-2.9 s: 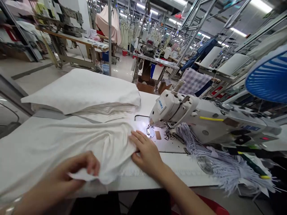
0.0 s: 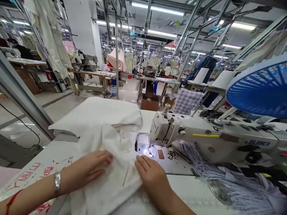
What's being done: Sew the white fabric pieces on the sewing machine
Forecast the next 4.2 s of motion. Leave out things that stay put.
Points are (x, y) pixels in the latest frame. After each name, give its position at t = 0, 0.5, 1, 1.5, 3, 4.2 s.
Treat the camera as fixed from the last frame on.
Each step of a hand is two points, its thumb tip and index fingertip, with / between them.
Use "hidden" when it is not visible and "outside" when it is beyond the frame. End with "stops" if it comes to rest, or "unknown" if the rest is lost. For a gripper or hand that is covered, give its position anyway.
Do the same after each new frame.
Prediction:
white fabric piece: (105, 167) (102, 180) (124, 165) (119, 168) (120, 166) (128, 170)
left hand: (103, 173)/(111, 169) (111, 160)/(112, 162) (150, 151)/(146, 154) (153, 150)/(149, 156) (151, 150)/(147, 156) (149, 152)/(151, 155)
right hand: (143, 165)/(135, 162) (140, 199)/(142, 172) (156, 173)/(156, 164) (152, 159)/(151, 150) (152, 156)/(147, 150) (156, 166)/(151, 160)

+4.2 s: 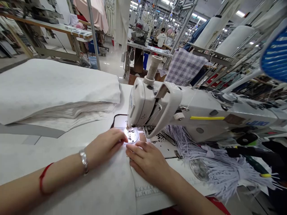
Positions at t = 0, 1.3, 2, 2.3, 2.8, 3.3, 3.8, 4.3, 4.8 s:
white fabric piece: (76, 185) (83, 176) (84, 176) (84, 173) (80, 174) (77, 179) (74, 171) (70, 166) (73, 157)
left hand: (123, 142)/(127, 145) (125, 155)/(130, 142) (124, 161)/(128, 142) (123, 158)/(130, 141) (121, 155)/(130, 145) (123, 165)/(131, 145) (120, 166)/(130, 148) (120, 166)/(129, 150) (122, 169)/(130, 145)
right hand: (131, 160)/(126, 152) (131, 156)/(129, 143) (134, 140)/(135, 142) (134, 138)/(133, 139) (120, 147)/(133, 148) (131, 148)/(130, 154) (132, 149)/(132, 159) stops

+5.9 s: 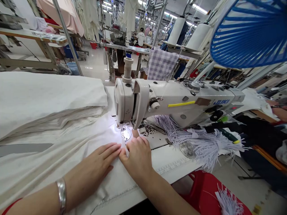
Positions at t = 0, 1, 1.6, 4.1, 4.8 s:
white fabric piece: (67, 158) (68, 146) (66, 141) hidden hidden
white fabric piece: (47, 96) (47, 96) (47, 96) outside outside
left hand: (112, 159)/(122, 149) (114, 160)/(123, 152) (111, 145)/(122, 146) outside (48, 146)/(45, 156)
right hand: (125, 148)/(126, 152) (126, 146)/(126, 150) (125, 140)/(125, 145) outside (96, 165)/(91, 145)

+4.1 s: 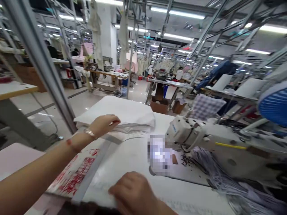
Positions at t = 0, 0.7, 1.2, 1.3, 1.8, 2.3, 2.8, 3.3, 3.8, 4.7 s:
white fabric piece: (117, 112) (129, 122) (121, 169) (122, 168) (134, 163) (132, 164) (133, 163) (133, 163) (132, 164) (138, 166)
left hand: (115, 123)/(116, 124) (139, 138)/(134, 143) (107, 172)/(108, 160) (116, 170)/(109, 169) (165, 159)/(160, 158) (171, 153)/(163, 158) (170, 154)/(163, 159) (170, 154)/(164, 157) (169, 152)/(165, 158) (165, 153)/(165, 156)
right hand: (113, 201)/(108, 198) (155, 162)/(156, 147) outside (156, 206)/(155, 195) (167, 178)/(169, 167) (169, 163)/(166, 155) (170, 159)/(166, 153) (169, 158)/(166, 156) (170, 160)/(166, 152) (171, 164)/(165, 160)

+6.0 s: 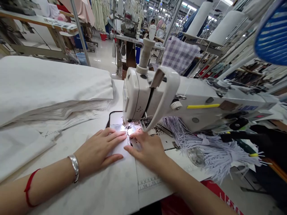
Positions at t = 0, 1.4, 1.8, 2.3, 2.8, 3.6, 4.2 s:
white fabric piece: (76, 179) (76, 173) (74, 171) (72, 167) (68, 161) (67, 154) (66, 150)
left hand: (122, 155)/(128, 138) (119, 153)/(126, 141) (120, 151)/(127, 141) (122, 157)/(130, 140) (121, 161)/(128, 143) (121, 165)/(128, 142) (119, 160)/(129, 144)
right hand: (124, 145)/(130, 136) (121, 140)/(130, 148) (128, 141)/(131, 150) (127, 143)/(129, 149) (129, 144)/(131, 154) (129, 147)/(131, 156) (129, 147)/(130, 154)

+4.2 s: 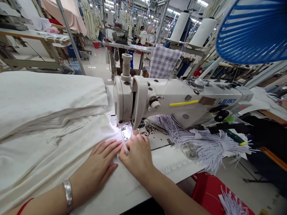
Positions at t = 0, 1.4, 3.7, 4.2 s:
white fabric piece: (65, 155) (66, 141) hidden hidden
left hand: (116, 161)/(125, 145) (114, 151)/(122, 146) unknown
right hand: (125, 148)/(126, 155) (125, 145)/(126, 151) outside unknown

